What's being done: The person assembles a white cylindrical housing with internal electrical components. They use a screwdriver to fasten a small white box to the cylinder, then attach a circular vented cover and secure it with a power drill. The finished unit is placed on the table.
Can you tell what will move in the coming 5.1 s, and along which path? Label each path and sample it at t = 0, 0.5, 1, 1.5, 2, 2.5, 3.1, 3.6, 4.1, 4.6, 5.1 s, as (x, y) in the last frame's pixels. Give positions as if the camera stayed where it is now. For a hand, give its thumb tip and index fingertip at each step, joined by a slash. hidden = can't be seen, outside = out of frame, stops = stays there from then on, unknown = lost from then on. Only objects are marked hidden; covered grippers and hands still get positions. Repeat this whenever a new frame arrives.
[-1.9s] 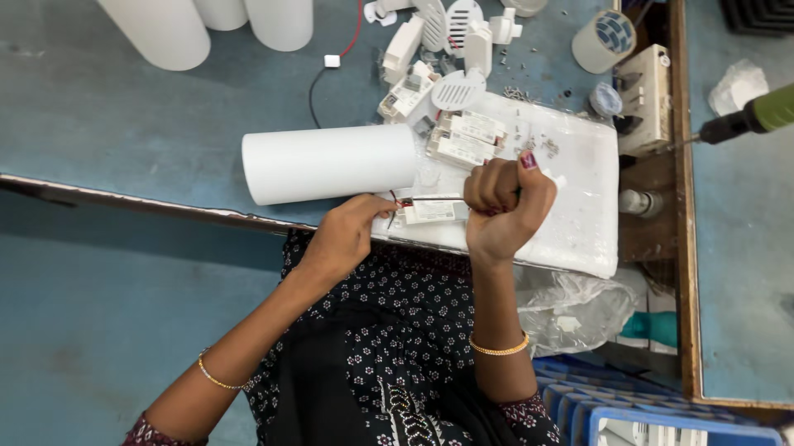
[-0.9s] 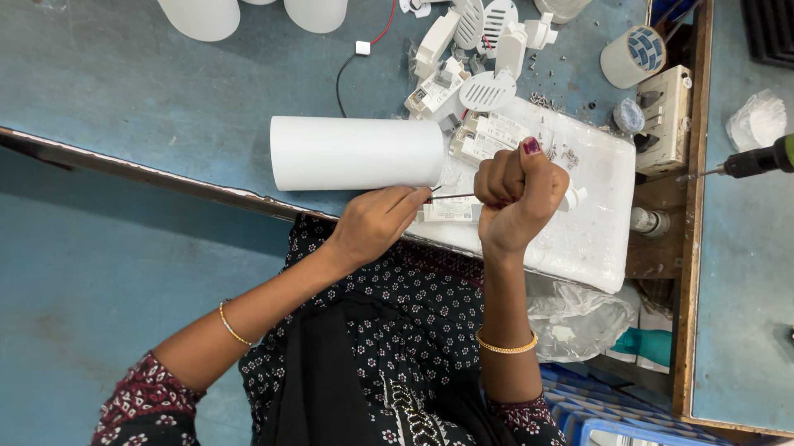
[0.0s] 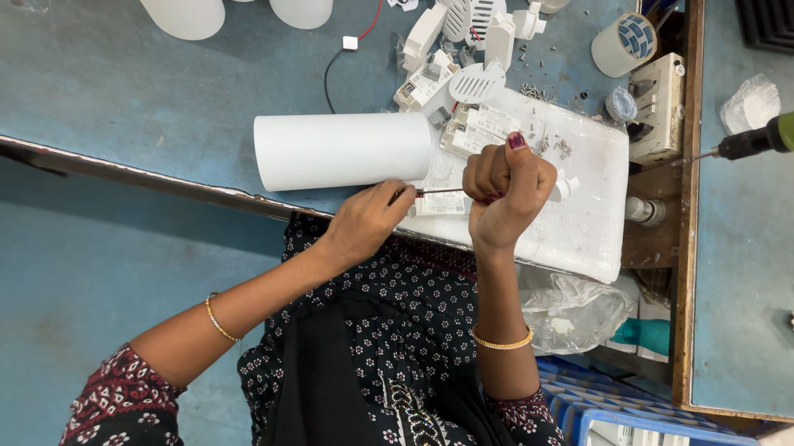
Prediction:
green-handled screwdriver: (459, 190) (465, 192) (469, 191) (470, 190) (472, 184) (476, 181) (514, 192) (620, 259) (594, 214) (579, 195) (577, 196)
small white LED driver box: (439, 203) (444, 206) (445, 204) (447, 204) (449, 201) (454, 198) (453, 207) (453, 217) stops
left hand: (397, 206)/(408, 190) (412, 212)/(418, 194) (414, 207)/(419, 193) (418, 214)/(426, 194) (417, 206)/(427, 190) (428, 199)/(435, 189) (429, 220)/(444, 205) (459, 255)/(476, 242) (477, 239)/(488, 225) (487, 163)/(494, 151) (501, 155)/(507, 150)
right hand: (519, 140)/(511, 196) (540, 148)/(528, 203) (546, 149)/(532, 203) (551, 149)/(538, 202) (553, 136)/(542, 190) (569, 124)/(559, 177) (652, 180)/(620, 220) (774, 340)/(720, 324) (648, 257)/(663, 253) (627, 248)/(637, 243) (665, 297)/(676, 293)

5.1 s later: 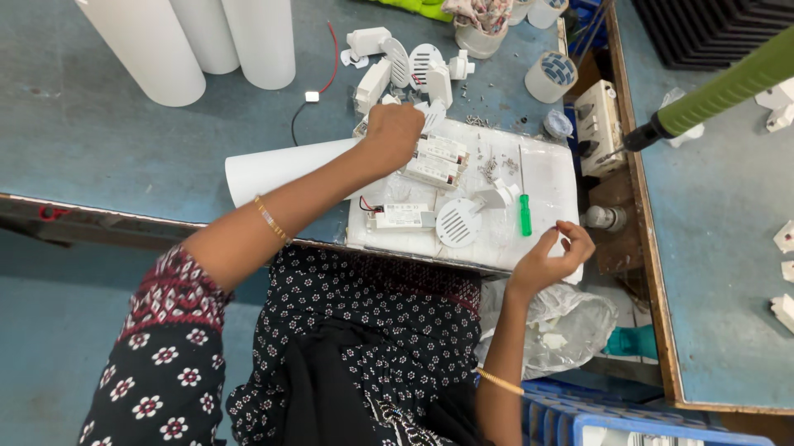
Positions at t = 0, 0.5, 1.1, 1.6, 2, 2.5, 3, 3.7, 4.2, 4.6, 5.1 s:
small white LED driver box: (399, 217) (396, 207) (385, 208) (381, 195) (383, 186) (350, 203) (315, 222) (324, 215) (325, 219) (350, 220) (364, 220)
round vented cover with track adapter: (458, 223) (458, 223) (458, 223) (458, 223) (458, 223) (458, 223) (458, 223) (393, 235) (400, 236) (418, 239) (425, 236)
small white terminal cap: hidden (357, 210) (314, 183) (305, 189) (301, 182) (299, 206) (296, 232) (299, 230) (311, 227) (327, 226) (329, 232)
left hand: (406, 136)/(412, 131) (351, 211)/(355, 213) (296, 192)/(303, 182) (281, 210)/(283, 191) (279, 205)/(280, 190) (266, 198)/(272, 186) (287, 244)/(293, 220) (293, 238)/(293, 220) (306, 236)/(306, 217) (320, 237)/(318, 215) (318, 244)/(317, 222)
right hand: (555, 230)/(562, 223) (369, 222)/(365, 200) (322, 194)/(317, 173) (314, 194)/(314, 174) (314, 185)/(312, 168) (293, 198)/(288, 187) (301, 243)/(301, 229) (300, 258)/(304, 236) (314, 254)/(321, 233) (329, 253)/(338, 230) (330, 253)/(333, 224)

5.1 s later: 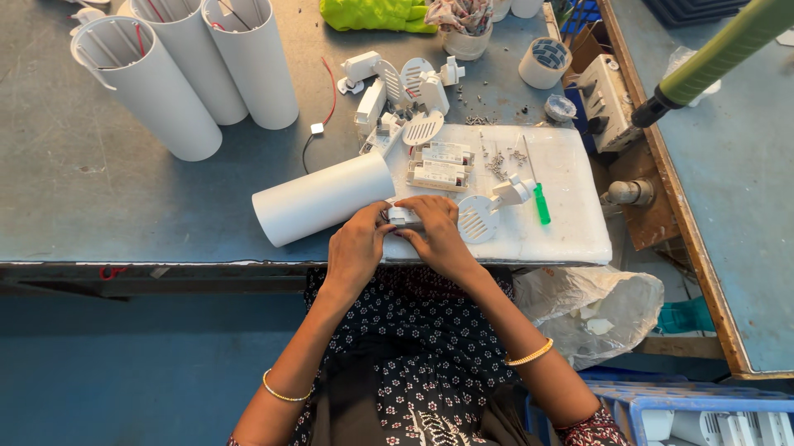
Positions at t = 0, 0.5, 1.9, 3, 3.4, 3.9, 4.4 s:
white cylindrical housing: (324, 198) (324, 198) (324, 198) (324, 198) (324, 198) (344, 176) (347, 175)
small white LED driver box: (413, 217) (416, 210) (424, 209) (417, 206) (422, 201) (427, 193) (439, 188)
round vented cover with track adapter: (475, 219) (476, 215) (483, 214) (460, 210) (460, 206) (470, 204) (470, 204)
small white terminal cap: (397, 214) (401, 208) (409, 206) (403, 202) (410, 198) (416, 189) (431, 186)
left hand: (390, 225)/(386, 206) (390, 219)/(388, 198) (401, 221)/(398, 201) (397, 211)/(390, 201) (385, 153)/(375, 131) (410, 171)/(388, 133) (426, 168)/(402, 130)
right hand: (400, 235)/(400, 207) (402, 226)/(404, 202) (416, 224)/(415, 196) (408, 221)/(406, 193) (412, 216)/(414, 189) (416, 210)/(422, 181) (430, 205)/(437, 177)

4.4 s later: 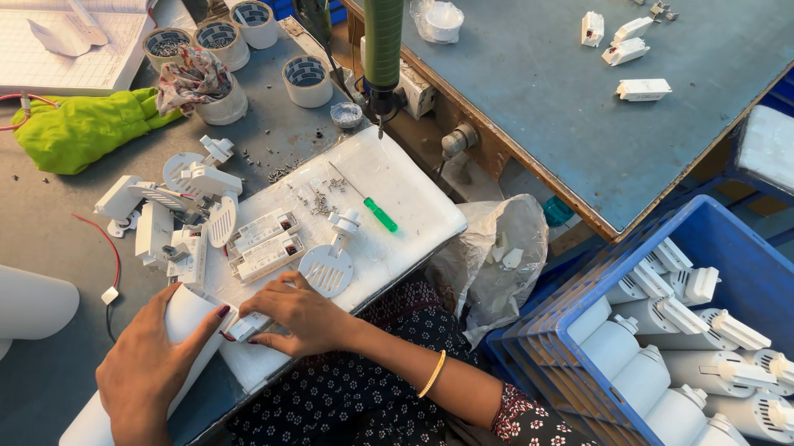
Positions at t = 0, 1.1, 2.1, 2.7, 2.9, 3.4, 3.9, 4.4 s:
white cylindrical housing: (151, 369) (164, 369) (158, 378) (151, 386) (155, 379) (153, 374) (151, 380) (164, 361)

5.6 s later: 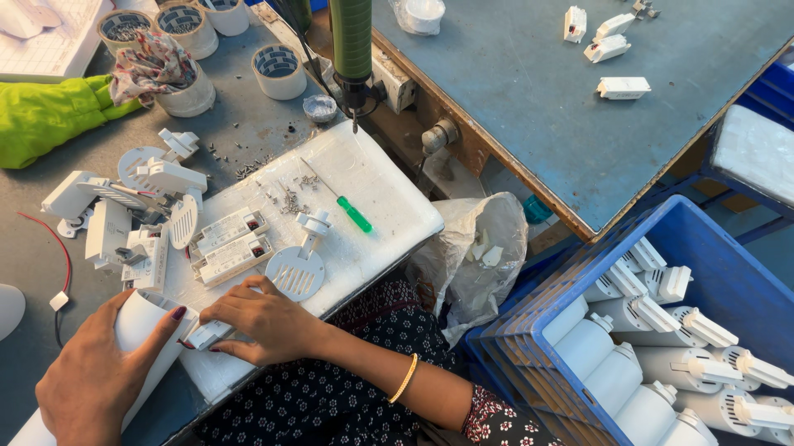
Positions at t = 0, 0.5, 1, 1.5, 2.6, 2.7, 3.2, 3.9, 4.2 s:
white cylindrical housing: (109, 378) (119, 370) (101, 394) (91, 400) (94, 396) (91, 400) stops

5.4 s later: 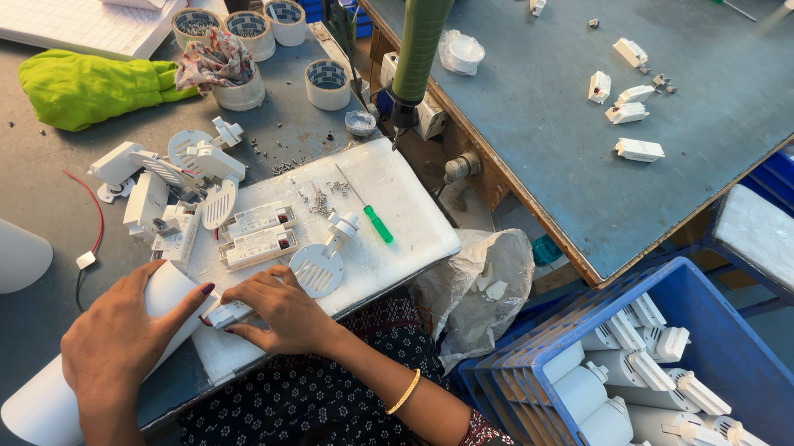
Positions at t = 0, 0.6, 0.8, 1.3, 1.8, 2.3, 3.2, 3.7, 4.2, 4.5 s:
white cylindrical housing: (109, 353) (102, 356) (120, 337) (57, 376) (89, 357) (118, 350) (114, 355) stops
round vented cover with track adapter: (316, 270) (316, 270) (316, 270) (316, 270) (288, 290) (317, 274) stops
left hand: (208, 292)/(157, 267) (201, 299)/(151, 277) (198, 294)/(151, 266) (166, 310)/(110, 285) (169, 312)/(122, 281) (206, 296)/(152, 270) (213, 296)/(160, 270) (214, 297)/(160, 272) (212, 298)/(157, 276) (211, 300)/(156, 277)
right hand: (229, 336)/(226, 301) (225, 340)/(221, 304) (240, 331)/(234, 280) (784, 176)/(704, 87) (306, 258)/(323, 231) (341, 239)/(356, 218) (346, 238)/(358, 223) (346, 238)/(357, 224) stops

